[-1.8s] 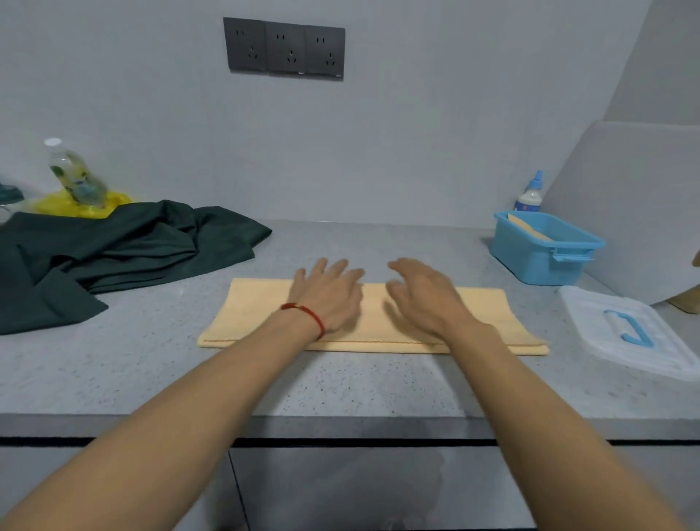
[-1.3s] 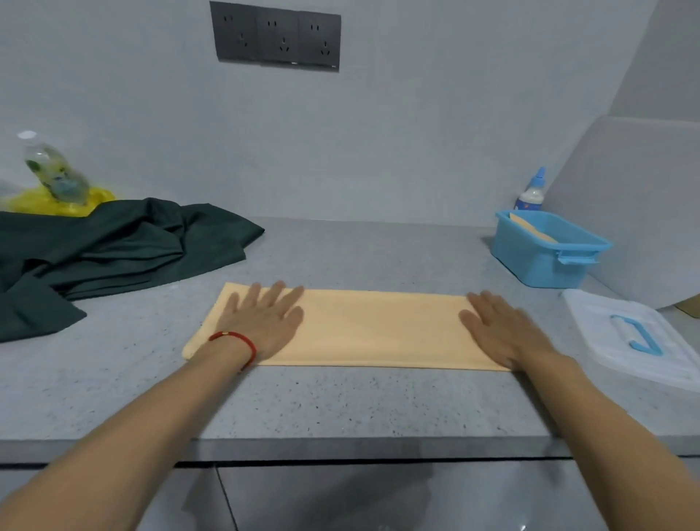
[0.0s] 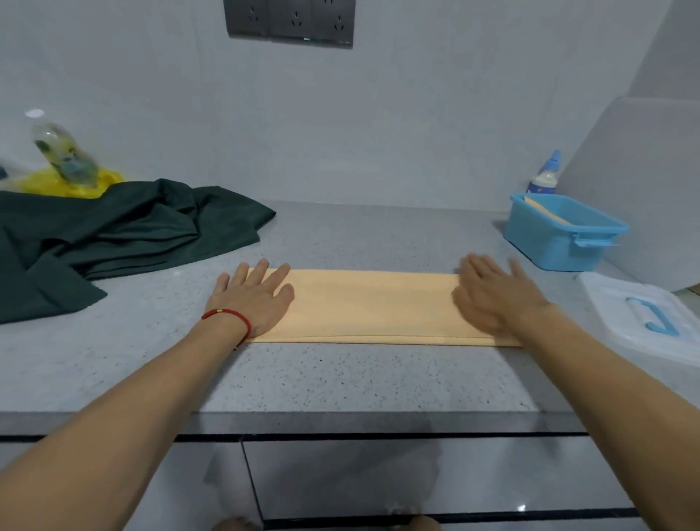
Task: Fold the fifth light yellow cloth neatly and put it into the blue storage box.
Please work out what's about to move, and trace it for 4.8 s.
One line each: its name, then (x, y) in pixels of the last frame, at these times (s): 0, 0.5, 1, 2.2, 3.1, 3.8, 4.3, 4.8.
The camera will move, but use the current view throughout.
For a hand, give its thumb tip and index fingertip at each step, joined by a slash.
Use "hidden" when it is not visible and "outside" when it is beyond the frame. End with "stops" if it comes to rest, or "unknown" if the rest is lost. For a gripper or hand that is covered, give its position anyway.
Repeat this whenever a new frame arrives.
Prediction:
light yellow cloth: (374, 307) (392, 311) (386, 320) (430, 310) (441, 319) (444, 303) (389, 320) (378, 307)
left hand: (286, 283)/(284, 261) (286, 285)/(283, 262) (252, 287)/(241, 271) (413, 305)/(416, 286) (444, 353)/(417, 294) (454, 337)/(423, 282) (341, 285)/(339, 292) (318, 283)/(306, 272)
right hand: (458, 281)/(464, 255) (332, 336)/(338, 274) (336, 358)/(334, 281) (425, 314)/(426, 318) (477, 275)/(488, 269) (486, 242)/(489, 251) (357, 288)/(369, 305) (415, 290)/(418, 286)

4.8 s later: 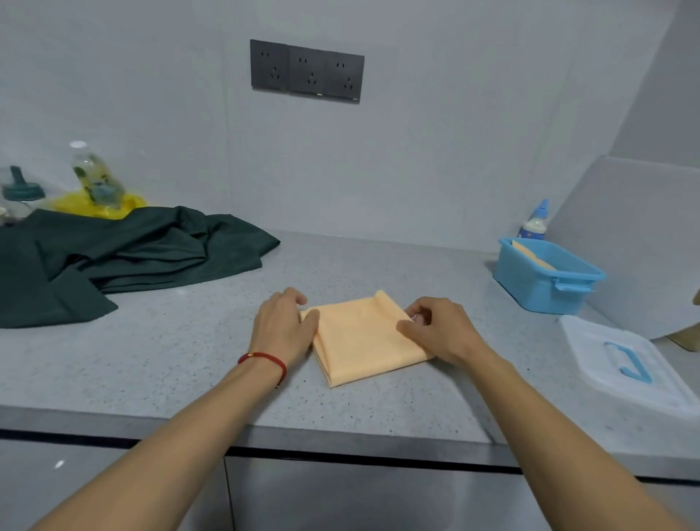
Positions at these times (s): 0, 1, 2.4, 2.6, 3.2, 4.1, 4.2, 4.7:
light yellow cloth: (366, 337) (366, 341) (370, 342) (370, 341) (363, 338) (378, 306) stops
left hand: (312, 310)/(302, 300) (323, 320)/(309, 335) (369, 319)/(356, 304) (365, 324)/(351, 301) (332, 321)/(318, 307) (349, 295)/(359, 276) (351, 299)/(361, 280) (342, 301)/(349, 273)
right hand: (402, 323)/(405, 319) (402, 318)/(405, 320) (375, 329)/(371, 306) (376, 326)/(372, 304) (379, 328)/(380, 303) (409, 304)/(417, 293) (412, 307)/(411, 298) (421, 312)/(414, 296)

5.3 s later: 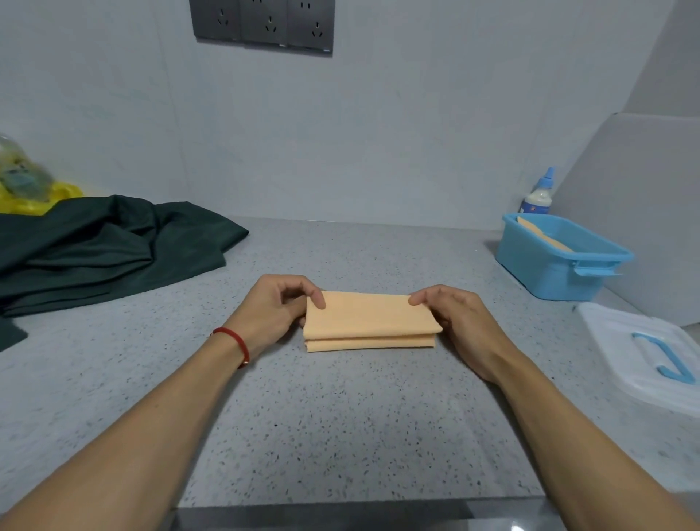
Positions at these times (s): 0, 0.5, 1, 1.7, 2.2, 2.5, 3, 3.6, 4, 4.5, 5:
light yellow cloth: (370, 319) (376, 322) (366, 326) (365, 323) (375, 323) (455, 258) (553, 231) (544, 248) (546, 236) stops
dark green cloth: (170, 235) (170, 235) (170, 235) (170, 235) (170, 235) (170, 235) (170, 235) (170, 235) (170, 235) (170, 235) (184, 252)
left hand: (308, 296)/(321, 308) (359, 309)/(367, 290) (361, 329)/(366, 297) (316, 327)/(321, 301) (326, 336)/(329, 289) (410, 247)/(418, 196) (525, 203)/(545, 207) (523, 233)/(527, 219) (514, 209)/(544, 218) (323, 264)/(331, 258) (227, 278)/(230, 285)
right hand: (425, 299)/(410, 304) (412, 311)/(409, 299) (368, 317)/(368, 292) (416, 323)/(412, 307) (431, 322)/(434, 297) (515, 266)/(534, 255) (585, 239)/(589, 237) (567, 237)/(562, 258) (547, 245)/(555, 245) (388, 274)/(389, 261) (257, 283)/(254, 257)

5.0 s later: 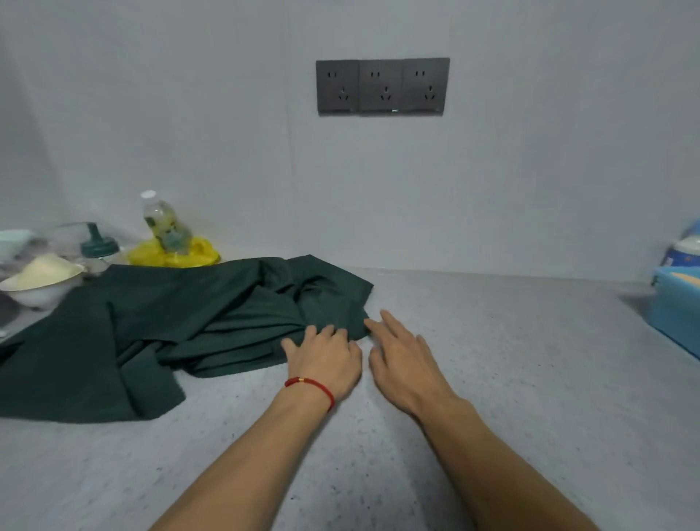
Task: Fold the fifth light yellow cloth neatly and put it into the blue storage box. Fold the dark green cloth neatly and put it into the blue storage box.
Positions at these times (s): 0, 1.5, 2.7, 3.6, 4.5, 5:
dark green cloth: (301, 307) (486, 399) (487, 438) (448, 407) (474, 408) (492, 405)
left hand: (346, 337)/(345, 343) (433, 394)/(433, 367) (405, 359)/(379, 349) (404, 343)/(399, 311) (395, 323)/(388, 305) (419, 359)/(408, 337)
right hand: (375, 344)/(369, 315) (491, 379)/(490, 349) (562, 427)/(545, 395) (465, 309)/(466, 298) (477, 375)/(475, 345) (471, 396)/(460, 368)

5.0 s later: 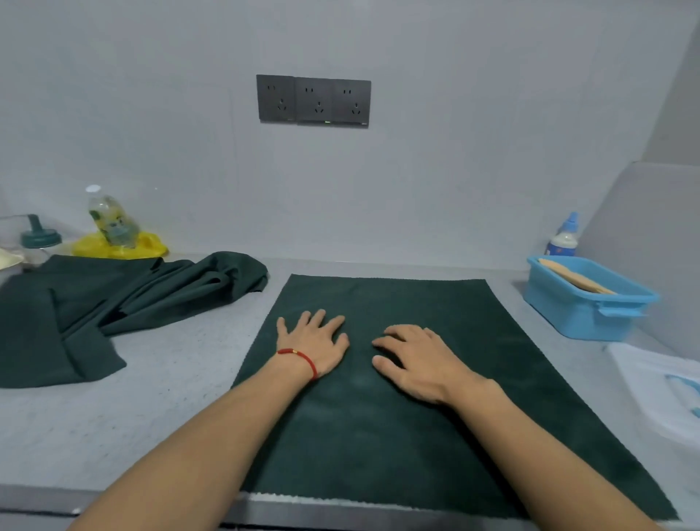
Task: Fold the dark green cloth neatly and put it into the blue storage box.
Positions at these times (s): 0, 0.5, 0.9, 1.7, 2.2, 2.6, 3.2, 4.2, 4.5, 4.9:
dark green cloth: (399, 367) (395, 378) (401, 391) (393, 336) (394, 336) (395, 337) (393, 336) (398, 363) (397, 358) (405, 361)
left hand: (342, 332)/(337, 316) (428, 492)/(397, 417) (344, 467)/(367, 443) (274, 331)/(266, 338) (276, 322)/(266, 331) (318, 305)/(304, 301) (320, 330)/(313, 310) (312, 295)/(325, 283) (313, 293)/(321, 290) (297, 298)/(308, 300)
right hand: (374, 354)/(373, 338) (424, 468)/(417, 404) (558, 507)/(523, 477) (525, 344)/(539, 322) (532, 347)/(544, 330) (478, 327)/(488, 316) (470, 341)/(481, 322) (482, 306)/(474, 291) (482, 302)/(475, 294) (513, 327)/(519, 324)

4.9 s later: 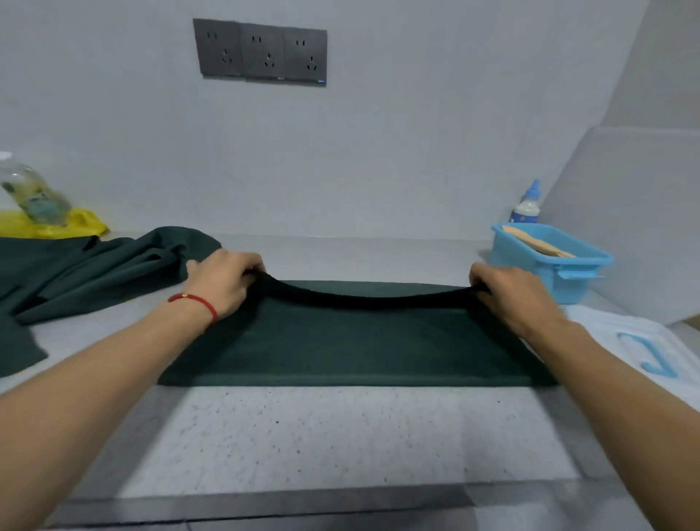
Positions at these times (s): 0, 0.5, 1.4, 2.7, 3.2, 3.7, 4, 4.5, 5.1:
dark green cloth: (366, 332) (360, 345) (364, 348) (373, 348) (369, 357) (368, 362) (362, 361) (407, 355) (418, 357)
left hand: (247, 270)/(260, 272) (189, 375)/(232, 358) (331, 309)/(342, 290) (256, 318)/(255, 294) (256, 323)/(257, 300) (214, 342)/(210, 302) (223, 283)/(224, 251) (382, 289)/(349, 262) (397, 356)/(393, 324)
right hand: (476, 290)/(483, 287) (521, 365)/(509, 354) (389, 311)/(386, 292) (283, 346)/(303, 304) (303, 398)/(308, 312) (303, 417)/(300, 320) (290, 411)/(291, 305) (404, 306)/(392, 350) (409, 353)/(413, 329)

